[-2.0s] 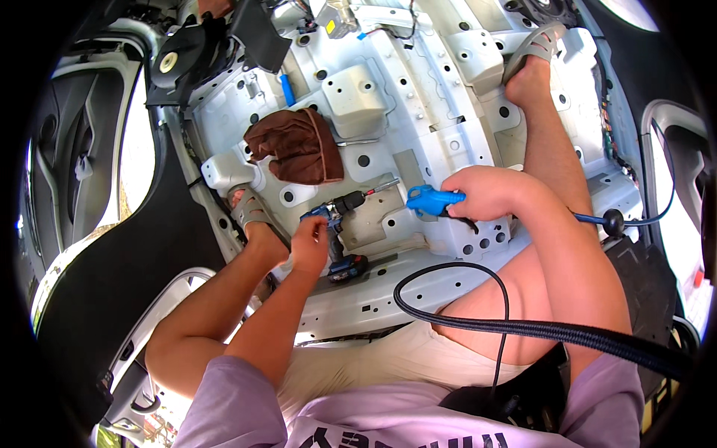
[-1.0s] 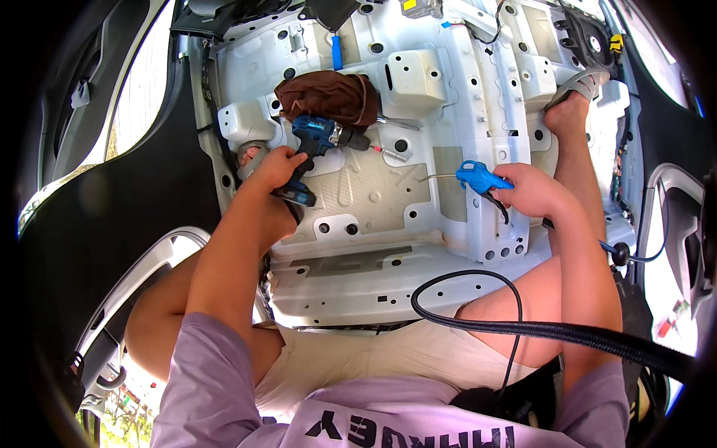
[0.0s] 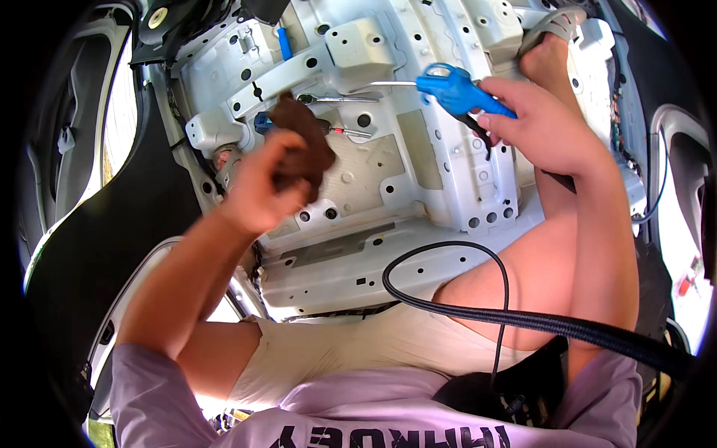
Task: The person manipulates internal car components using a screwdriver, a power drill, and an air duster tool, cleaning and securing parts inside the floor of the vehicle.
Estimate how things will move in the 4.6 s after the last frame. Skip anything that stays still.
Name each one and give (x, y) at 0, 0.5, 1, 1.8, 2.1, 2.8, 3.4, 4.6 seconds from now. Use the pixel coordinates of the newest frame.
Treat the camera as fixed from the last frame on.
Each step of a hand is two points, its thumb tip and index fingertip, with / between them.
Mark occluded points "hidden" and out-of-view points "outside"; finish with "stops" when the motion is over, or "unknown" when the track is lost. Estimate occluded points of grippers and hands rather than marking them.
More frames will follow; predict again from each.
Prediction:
blue air blow gun: (457, 92) (441, 126) (440, 141) (421, 154) (276, 146) (181, 395) (188, 390) (187, 390)
brown cloth: (300, 143) (382, 183) (383, 215) (371, 209) stops
small black rubber plug: (330, 214) (330, 214) (330, 214) (324, 217) (160, 235) (163, 392) (169, 387) (172, 384)
left hand: (297, 187)/(301, 149) (366, 207)/(393, 187) (374, 224)/(381, 207) (331, 215)/(324, 208) (172, 223)/(169, 212) (168, 383)/(163, 384) (175, 379)/(170, 380) (178, 376)/(171, 373)
right hand: (481, 118)/(479, 116) (476, 148)/(476, 134) (473, 159)/(481, 154) (441, 181)/(457, 164) (288, 198)/(283, 157) (193, 405)/(178, 392) (201, 397)/(187, 387) (199, 398)/(186, 385)

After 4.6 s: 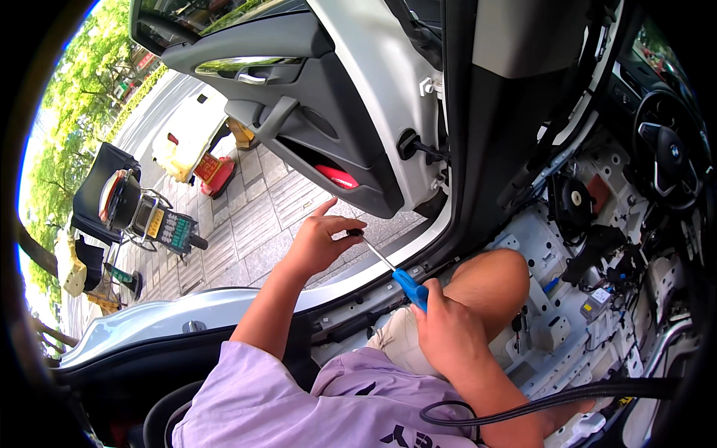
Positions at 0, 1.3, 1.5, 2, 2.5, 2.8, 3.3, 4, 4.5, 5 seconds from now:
blue air blow gun: (411, 289) (520, 385) (524, 394) (526, 389) (522, 395) (532, 391) (519, 394) (515, 391) (525, 388) (528, 388)
brown cloth: (472, 367) (472, 367) (475, 371) (454, 349) (469, 357) (513, 343) stops
small black rubber plug: (355, 232) hidden hidden hidden hidden hidden (472, 367) (473, 374) (473, 368) (478, 371)
left hand: (359, 239)/(362, 230) (482, 357)/(483, 355) (467, 369)/(469, 364) (448, 360)/(442, 350) (474, 346)/(465, 339) (505, 332)/(511, 322) (464, 373)/(463, 371) (466, 369)/(465, 372) (463, 371)/(463, 369) (466, 371)/(466, 365)
right hand: (415, 308)/(429, 295) (516, 398)/(521, 395) (521, 407)/(526, 403) (522, 403)/(525, 402) (519, 410)/(523, 409) (527, 403)/(531, 402) (517, 410)/(519, 408) (514, 412)/(513, 407) (524, 403)/(525, 399) (526, 404)/(527, 400)

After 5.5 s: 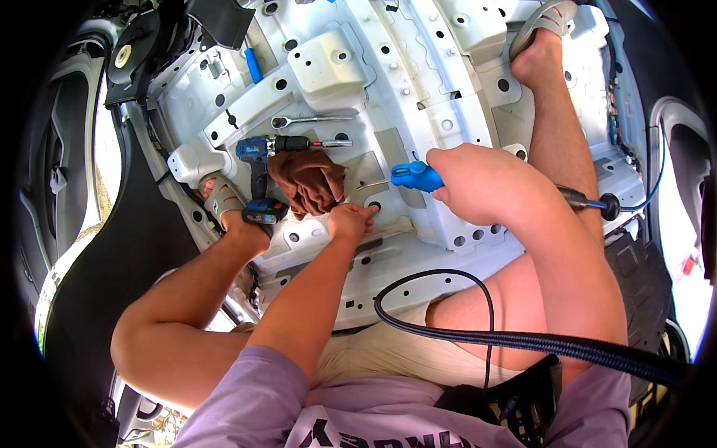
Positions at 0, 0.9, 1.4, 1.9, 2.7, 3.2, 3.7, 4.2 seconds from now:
blue air blow gun: (418, 177) (423, 139) (418, 142) (416, 150) (419, 152) (420, 152) (419, 152) (415, 146)
blue cordless drill: (258, 159) (258, 159) (228, 155) (239, 156) stops
left hand: (377, 208)/(366, 219) (357, 166)/(352, 157) (275, 126)/(279, 114) (345, 149)/(343, 133) (345, 149)/(343, 137) (348, 143)/(344, 137) (351, 140)/(346, 134) (350, 145)/(344, 140)
right hand: (446, 196)/(452, 182) (442, 157)/(448, 143) (441, 162)/(446, 148) (444, 168)/(446, 158) (446, 171)/(446, 161) (446, 169)/(447, 160) stops

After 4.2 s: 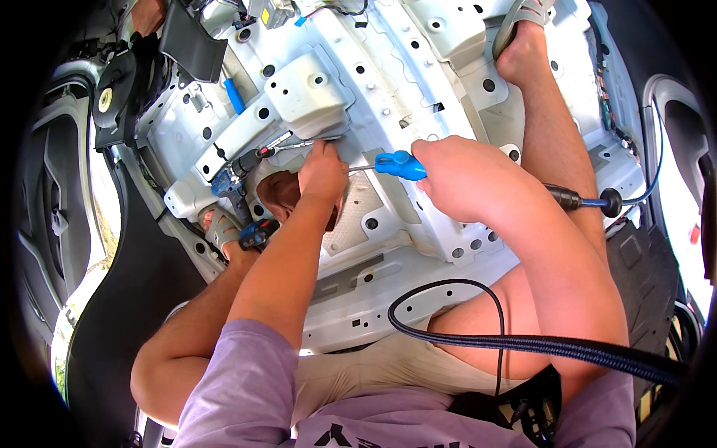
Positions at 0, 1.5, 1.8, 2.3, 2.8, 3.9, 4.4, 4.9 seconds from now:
blue air blow gun: (402, 166) (404, 181) (403, 181) (405, 181) (406, 186) (401, 187) (276, 293) (205, 437)
brown cloth: (282, 194) (282, 194) (282, 194) (314, 199) (319, 189) (299, 207) (299, 207) hidden
small black rubber plug: hidden hidden (324, 218) (330, 216) (330, 216) (350, 217) (168, 339) (196, 440)
left hand: (342, 163)/(335, 159) (325, 203)/(320, 196) (333, 223)/(327, 203) (304, 188)/(291, 170) (325, 185)/(324, 166) (355, 220)/(351, 206) (204, 286)/(202, 272) (204, 412)/(196, 410)
right hand: (432, 185)/(439, 174) (426, 195)/(429, 178) (424, 197)/(427, 179) (426, 195)/(428, 179) (427, 199)/(429, 185) (426, 202)/(429, 187) (296, 322)/(290, 290) (215, 444)/(200, 435)

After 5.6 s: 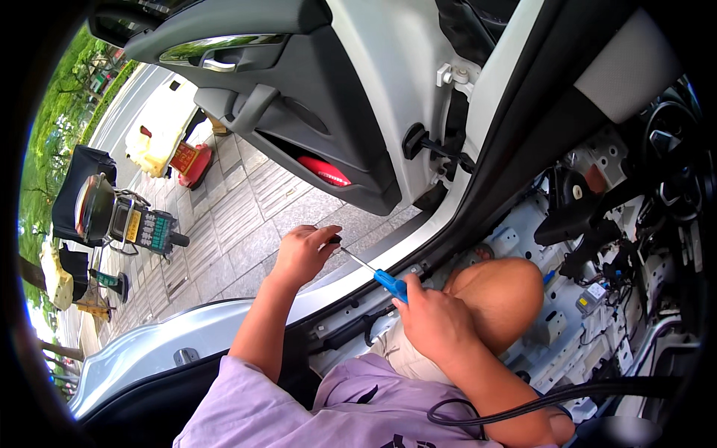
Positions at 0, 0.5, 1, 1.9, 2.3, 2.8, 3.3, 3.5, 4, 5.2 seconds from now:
blue air blow gun: (392, 286) (392, 282) (389, 284) (387, 284) (385, 288) (389, 283) (382, 289) (383, 289) (383, 290) (569, 404)
small black rubber plug: (334, 239) (341, 244) (337, 242) (338, 244) (340, 246) (340, 249) (333, 256) (336, 254) (337, 254) hidden
left hand: (335, 246)/(337, 232) (342, 250)/(345, 236) (338, 247)/(340, 233) (332, 242)/(335, 233) (333, 243)/(339, 237) (335, 245)/(340, 241) (332, 247)/(339, 239) (335, 249)/(343, 238) (315, 238)/(344, 241) (517, 339)/(514, 340)
right hand: (398, 302)/(414, 292) (396, 302)/(412, 289) (395, 302)/(411, 291) (393, 302)/(410, 292) (394, 302)/(409, 292) (394, 301)/(410, 290) (390, 307)/(405, 297) (391, 306)/(405, 296) (391, 305)/(404, 295) (565, 411)/(571, 407)

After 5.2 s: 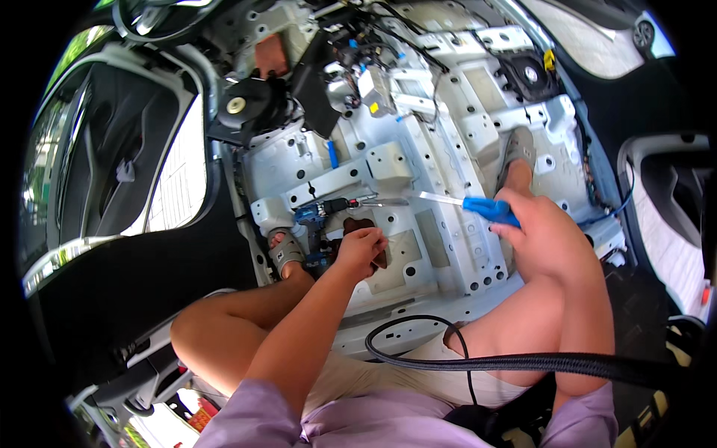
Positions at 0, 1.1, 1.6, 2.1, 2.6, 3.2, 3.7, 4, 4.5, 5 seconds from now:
blue air blow gun: (491, 211) (479, 220) (468, 222) (468, 221) (458, 232) (442, 239) (454, 234) (454, 239) (446, 233) (432, 235)
blue cordless drill: (314, 220) (314, 220) (314, 220) (314, 220) (314, 220) (315, 224) (354, 246) (383, 259) (376, 260) (376, 260)
brown cloth: (364, 237) (364, 237) (364, 237) (365, 238) (400, 286) (382, 275) stops
left hand: (378, 232)/(383, 232) (395, 224)/(384, 233) (393, 226)/(381, 236) (365, 229)/(351, 218) (398, 300)/(407, 283) (328, 247)/(315, 246) (378, 267)/(366, 269) (399, 271)/(396, 278) (330, 251)/(325, 242) (334, 249)/(330, 243)
right hand: (499, 225)/(504, 204) (490, 230)/(485, 213) (484, 229)/(477, 212) (482, 233)/(478, 214) (470, 246)/(468, 230) (453, 249)/(458, 239) (459, 246)/(461, 235) (461, 250)/(462, 238) (453, 244)/(454, 232) (438, 244)/(440, 233)

